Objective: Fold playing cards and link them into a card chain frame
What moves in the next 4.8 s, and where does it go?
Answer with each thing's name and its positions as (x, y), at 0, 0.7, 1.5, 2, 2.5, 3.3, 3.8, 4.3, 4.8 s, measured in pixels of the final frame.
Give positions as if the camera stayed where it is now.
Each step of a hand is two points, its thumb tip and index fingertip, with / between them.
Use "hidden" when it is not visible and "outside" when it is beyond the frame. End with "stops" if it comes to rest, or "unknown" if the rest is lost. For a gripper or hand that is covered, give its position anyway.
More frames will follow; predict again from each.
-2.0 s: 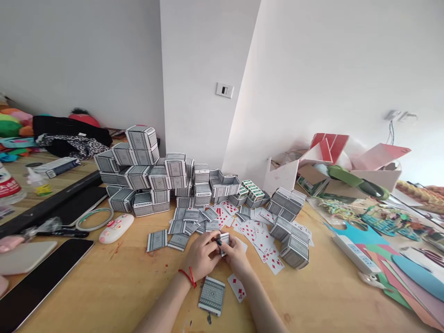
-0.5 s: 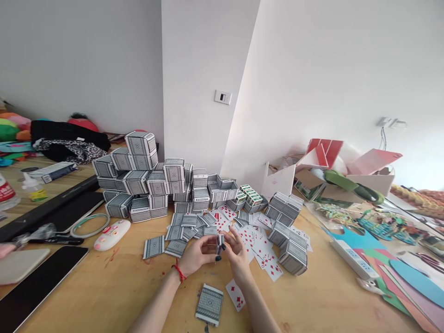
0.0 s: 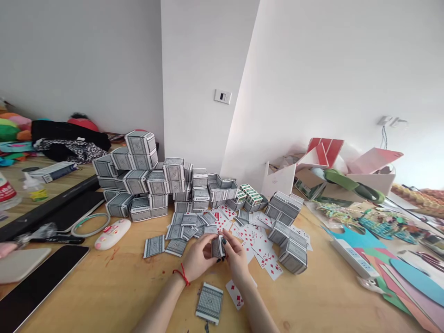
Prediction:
folded grey-backed card unit: (218, 246) (216, 247) (218, 248) (216, 253) (216, 253) (197, 224) stops
low red diamonds playing card: hidden hidden hidden hidden hidden hidden hidden (246, 240) (225, 248)
left hand: (217, 259)/(220, 237) (211, 257)/(219, 237) (215, 257)/(222, 236) (214, 244)/(215, 246) (214, 244)/(217, 247) (202, 231)/(188, 223) (217, 256)/(224, 254) (216, 254)/(223, 251) (218, 252)/(219, 257)
right hand: (227, 242)/(225, 231) (223, 243)/(224, 258) (227, 242)/(220, 250) unknown

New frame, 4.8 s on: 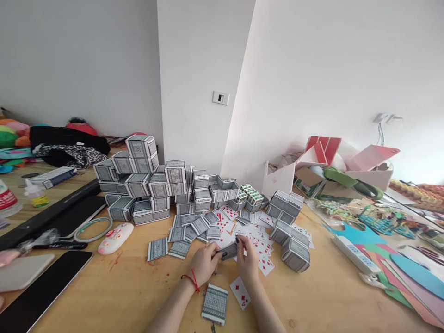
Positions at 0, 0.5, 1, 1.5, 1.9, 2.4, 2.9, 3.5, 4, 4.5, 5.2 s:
low red diamonds playing card: (228, 248) (221, 248) (217, 258) (212, 254) (211, 254) (209, 251) (224, 251) (220, 244) (220, 245) (220, 246) (221, 249)
ten of diamonds playing card: hidden hidden (230, 255) (229, 262) (223, 257) (213, 243) (223, 245) (213, 237) (215, 239) stops
left hand: (221, 253)/(222, 257) (223, 252)/(223, 253) (216, 247)/(218, 245) (209, 242)/(211, 233) (210, 240)/(209, 239) (200, 236)/(202, 231) (222, 249)/(222, 251) (216, 241)/(216, 235) (217, 242)/(218, 240) (210, 238)/(214, 240) (217, 242)/(220, 240)
right hand: (241, 243)/(236, 240) (238, 244)/(246, 235) (227, 249)/(227, 240) (234, 243)/(236, 236) (226, 251)/(227, 239) (220, 256)/(218, 247) (231, 241)/(230, 244) (227, 243)/(226, 250) (228, 243)/(229, 251) (225, 246)/(226, 251) (226, 248)/(226, 249)

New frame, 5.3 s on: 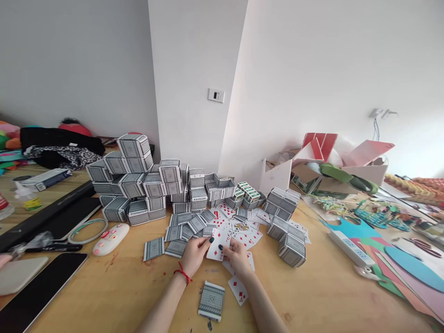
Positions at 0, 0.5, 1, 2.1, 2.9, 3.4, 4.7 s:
ten of diamonds playing card: (213, 240) (213, 242) (212, 242) (212, 241) (212, 246) (215, 248) (215, 250)
left hand: (213, 241)/(217, 238) (212, 241)/(211, 249) (208, 240)/(208, 247) (208, 242)/(210, 243) (208, 243)/(210, 246) (211, 247)/(213, 251) (211, 247)/(212, 247)

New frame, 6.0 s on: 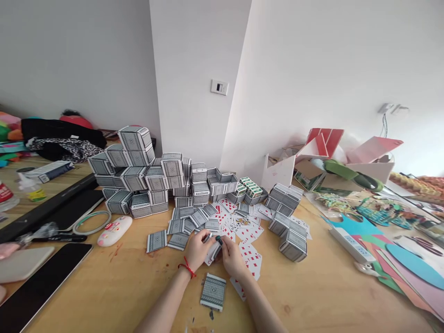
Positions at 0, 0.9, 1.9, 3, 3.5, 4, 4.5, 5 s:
low red diamonds playing card: (213, 250) (217, 238) (218, 235) (216, 241) (216, 246) (217, 254) stops
ten of diamonds playing card: (212, 247) (215, 237) (217, 235) (215, 240) (215, 245) (216, 252) stops
left hand: (218, 237)/(215, 242) (216, 236)/(214, 233) (215, 234)/(216, 238) (212, 235)/(215, 230) (209, 237)/(213, 240) (211, 241)/(214, 246) (217, 238)/(214, 243) (216, 238)/(212, 247)
right hand: (220, 242)/(217, 247) (226, 235)/(222, 237) (226, 235)/(226, 240) (225, 237)/(224, 237) (224, 239)/(222, 239) (218, 243)/(216, 249) (219, 239)/(217, 246) (217, 241)/(213, 246)

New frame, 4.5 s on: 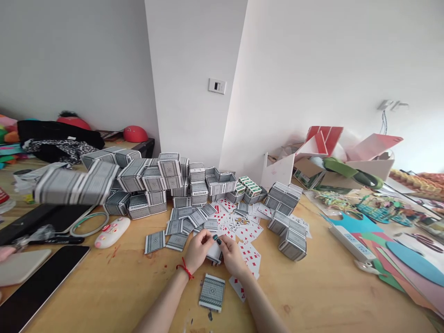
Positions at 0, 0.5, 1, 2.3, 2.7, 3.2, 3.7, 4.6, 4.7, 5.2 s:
low red diamonds playing card: (214, 252) (214, 253) (220, 238) (219, 243) (219, 248) (226, 240) (222, 243) (224, 236) (225, 236) (221, 239)
ten of diamonds playing card: (214, 250) (213, 251) (218, 238) (218, 243) (217, 249) (212, 235) (213, 236) (214, 234) (216, 236) (218, 239)
left hand: (215, 238)/(213, 244) (214, 238)/(211, 247) (214, 236)/(216, 234) (215, 237)/(218, 236) (216, 242)/(221, 244) (217, 245)/(213, 247) (214, 242)/(212, 245) (216, 241)/(214, 244) (216, 244)/(216, 247) (214, 248)/(215, 252)
right hand: (217, 240)/(216, 246) (216, 241)/(212, 246) (227, 233)/(223, 239) (228, 236)/(223, 231) (228, 234)/(223, 236) (233, 231)/(235, 234) (226, 234)/(223, 238) (229, 232)/(225, 234) (231, 231)/(228, 234) (224, 236)/(225, 237)

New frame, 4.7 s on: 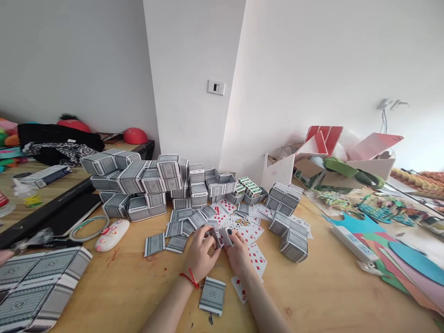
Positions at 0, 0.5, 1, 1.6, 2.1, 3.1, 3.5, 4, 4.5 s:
left hand: (216, 246)/(216, 249) (214, 250)/(216, 254) (215, 249)/(217, 253) (214, 250)/(218, 250) (215, 249)/(221, 246) (213, 241)/(220, 240) (218, 255)/(224, 240) (222, 257)/(224, 235) (218, 252)/(222, 231)
right hand: (231, 233)/(228, 235) (224, 238)/(225, 239) (223, 239)/(221, 239) (221, 240)/(217, 235) (219, 240)/(215, 235) (217, 253)/(223, 228) (223, 242)/(226, 231) (226, 241)/(227, 229) (228, 237)/(227, 229)

